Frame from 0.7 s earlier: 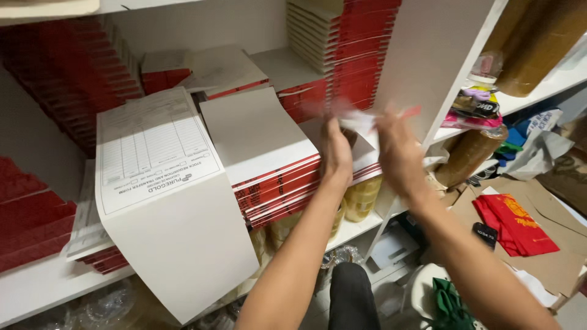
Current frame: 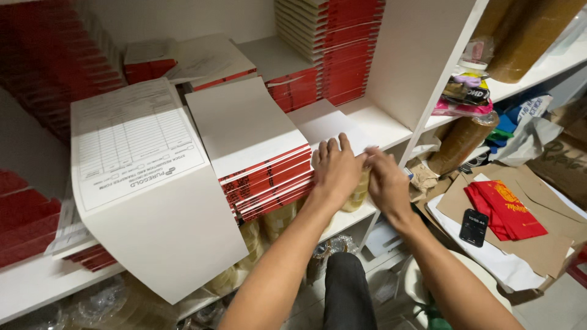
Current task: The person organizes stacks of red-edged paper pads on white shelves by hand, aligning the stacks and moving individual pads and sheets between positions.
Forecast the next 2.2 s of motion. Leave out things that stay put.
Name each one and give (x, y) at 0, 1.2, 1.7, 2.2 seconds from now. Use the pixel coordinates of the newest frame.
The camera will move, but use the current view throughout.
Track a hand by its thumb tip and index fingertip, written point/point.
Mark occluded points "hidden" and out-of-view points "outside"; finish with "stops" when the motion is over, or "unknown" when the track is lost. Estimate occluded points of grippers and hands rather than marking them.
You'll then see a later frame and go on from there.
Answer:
left hand: (361, 161)/(341, 144) (345, 165)/(346, 169) (345, 162)/(347, 168) (344, 161)/(342, 159)

